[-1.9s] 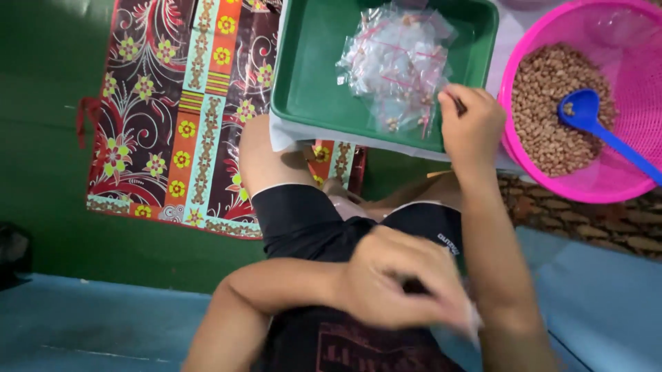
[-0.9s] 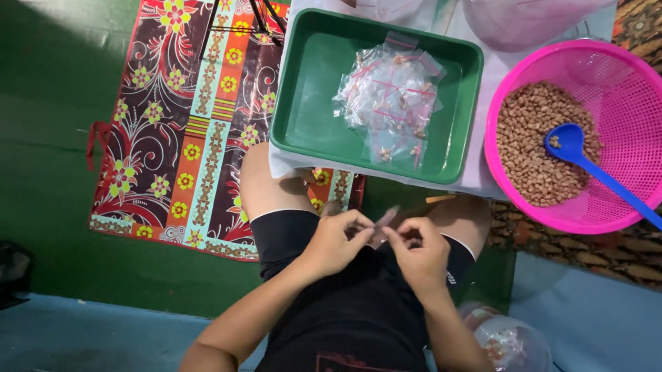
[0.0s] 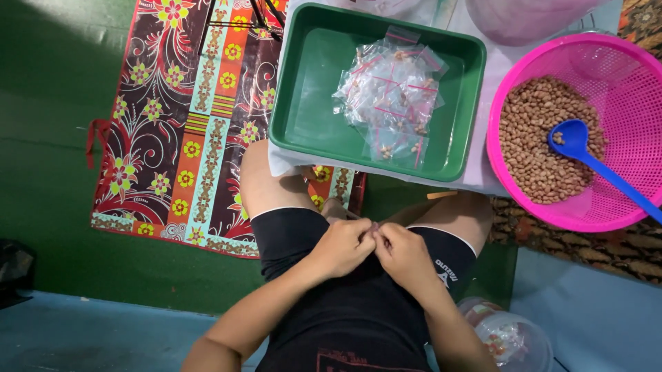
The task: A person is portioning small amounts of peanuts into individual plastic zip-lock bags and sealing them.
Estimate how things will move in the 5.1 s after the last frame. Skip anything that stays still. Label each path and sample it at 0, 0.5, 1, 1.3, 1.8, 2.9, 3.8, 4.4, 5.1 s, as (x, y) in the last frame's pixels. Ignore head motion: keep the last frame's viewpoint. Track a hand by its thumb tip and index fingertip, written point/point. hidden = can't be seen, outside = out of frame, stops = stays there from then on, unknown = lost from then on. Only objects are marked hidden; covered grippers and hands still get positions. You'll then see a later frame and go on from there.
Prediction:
small clear zip-lock bag of peanuts: (374, 231) (370, 232) (370, 226) (376, 239) (548, 184) hidden hidden hidden hidden
small clear zip-lock bag of peanuts: hidden hidden hidden hidden hidden hidden (379, 93) (354, 181) (381, 234)
left hand: (372, 232)/(362, 243) (370, 238)/(367, 234) (360, 229)/(364, 226) (363, 239)/(367, 229) (363, 245)/(365, 233) (369, 263)/(379, 248) (375, 106)/(380, 90) (358, 181)/(357, 181) (380, 235)/(373, 242)
right hand: (375, 233)/(383, 246) (373, 234)/(383, 249) (386, 228)/(388, 201) (392, 233)/(386, 226) (576, 217)/(576, 213) unknown

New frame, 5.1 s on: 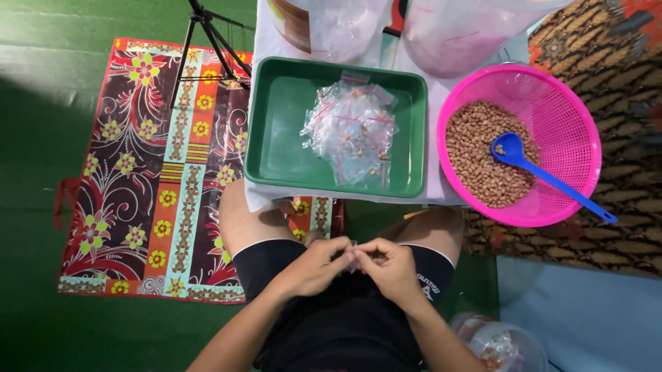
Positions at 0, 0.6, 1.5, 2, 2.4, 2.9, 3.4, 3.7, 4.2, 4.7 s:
small clear zip-lock bag of peanuts: (354, 256) (354, 253) (538, 132) (529, 80) hidden hidden hidden hidden hidden hidden
small clear zip-lock bag of peanuts: hidden hidden hidden hidden hidden hidden (331, 132) (319, 157) (339, 212) (313, 200)
small clear zip-lock bag of peanuts: hidden hidden hidden hidden hidden hidden hidden (329, 157) (349, 206) (381, 123)
left hand: (352, 257)/(348, 264) (348, 253)/(349, 248) (350, 262)/(348, 257) (333, 265)/(332, 260) (337, 267)/(334, 262) (334, 172)/(326, 165) (328, 136)/(321, 138) (307, 155)/(298, 160) (335, 209)/(323, 193) (307, 198)/(298, 196)
right hand: (359, 257)/(357, 252) (357, 254)/(358, 249) (568, 149)/(576, 133) (581, 72)/(586, 69) unknown

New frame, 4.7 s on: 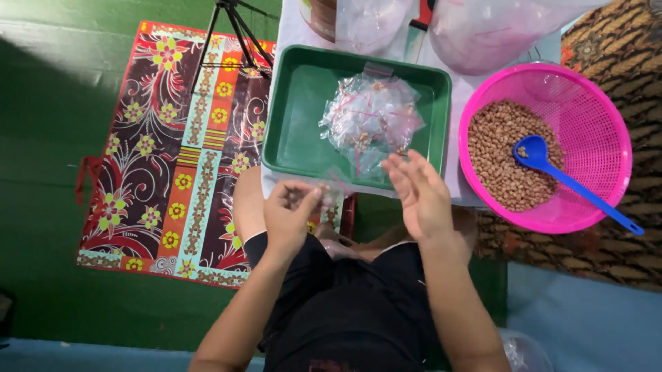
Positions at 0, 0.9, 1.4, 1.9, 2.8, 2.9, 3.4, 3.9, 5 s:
small clear zip-lock bag of peanuts: (329, 192) (359, 250) (349, 232) (354, 250) (352, 248) (354, 240) (368, 250) (525, 141) hidden
small clear zip-lock bag of peanuts: (403, 119) (414, 101) stops
left hand: (323, 190)/(314, 187) (352, 246)/(354, 244) (350, 254)/(348, 250) (353, 244)/(350, 252) (343, 240)/(345, 238) (343, 238)/(345, 235) (356, 243)/(359, 232) (352, 249)/(355, 242) (340, 243)/(342, 238)
right hand: (410, 165)/(411, 154) (359, 242)/(364, 239) (349, 248)/(356, 247) (356, 245)/(354, 251) (357, 247)/(364, 240) (365, 243)/(364, 222) (397, 246)/(397, 236) (551, 135)/(556, 126) unknown

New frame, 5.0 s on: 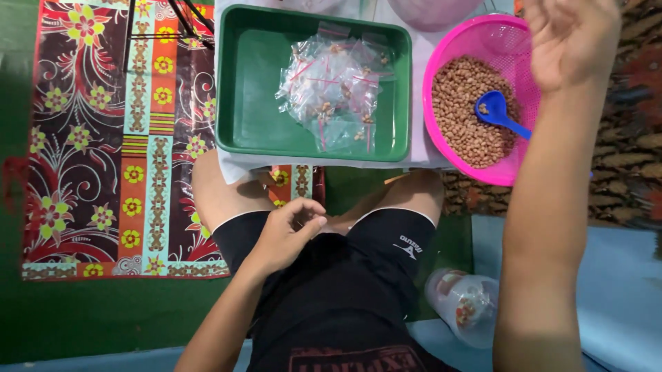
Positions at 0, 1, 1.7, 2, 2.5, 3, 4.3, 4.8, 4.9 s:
small clear zip-lock bag of peanuts: hidden (296, 82) (343, 213) (349, 217) (349, 217) (346, 228) (509, 110) (490, 72) (521, 27)
left hand: (320, 222)/(322, 217) (284, 87)/(285, 78) (347, 235)/(343, 233) (351, 236)/(347, 237) (346, 224)/(342, 235) (341, 231)/(341, 225) (341, 226)/(340, 224) (326, 232)/(324, 228) (325, 232)/(324, 228)

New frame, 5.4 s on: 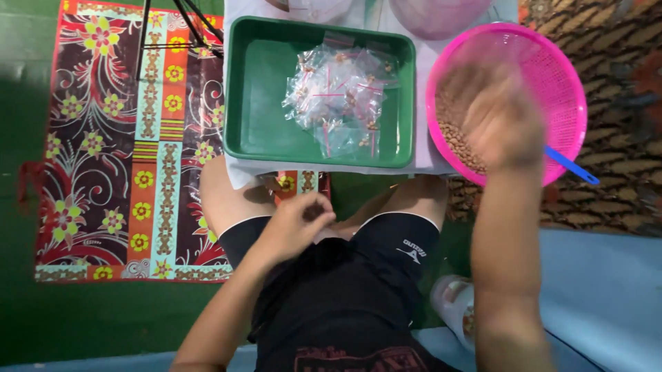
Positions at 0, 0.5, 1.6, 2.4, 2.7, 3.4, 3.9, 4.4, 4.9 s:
small clear zip-lock bag of peanuts: hidden (326, 85) (344, 210) (345, 214) (354, 222) (506, 100) (506, 83) hidden hidden
left hand: (331, 220)/(329, 214) (331, 108)/(332, 86) (354, 232)/(344, 234) (340, 222)/(343, 221) (347, 225)/(342, 218) (342, 225)/(343, 225) (331, 227)/(331, 226) (323, 220)/(325, 216) (326, 118)/(316, 96)
right hand: (524, 67)/(485, 93) (346, 256)/(335, 241) (358, 225)/(355, 221) (354, 227)/(352, 222) (370, 213)/(355, 195) (530, 109)/(537, 93) (539, 71)/(538, 61) outside (355, 246)/(350, 229)

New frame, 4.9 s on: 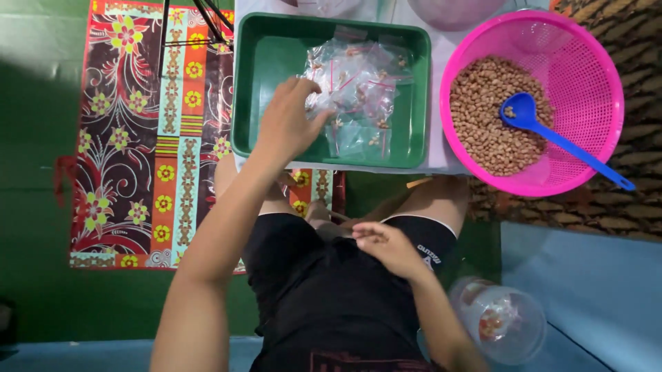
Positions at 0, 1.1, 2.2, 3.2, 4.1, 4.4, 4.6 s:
small clear zip-lock bag of peanuts: (320, 101) (344, 213) (351, 221) (532, 98) hidden hidden hidden
left hand: (329, 115)/(318, 92) (344, 235)/(339, 230) (343, 223)/(346, 220) (347, 229)/(347, 220) (337, 232)/(337, 224) (329, 221)/(329, 213) (321, 167)/(316, 158)
right hand: (360, 245)/(355, 227) (342, 234)/(351, 224) (354, 231)/(355, 226) (576, 112)/(571, 103) outside (524, 66)/(507, 28) (392, 218)/(380, 195)

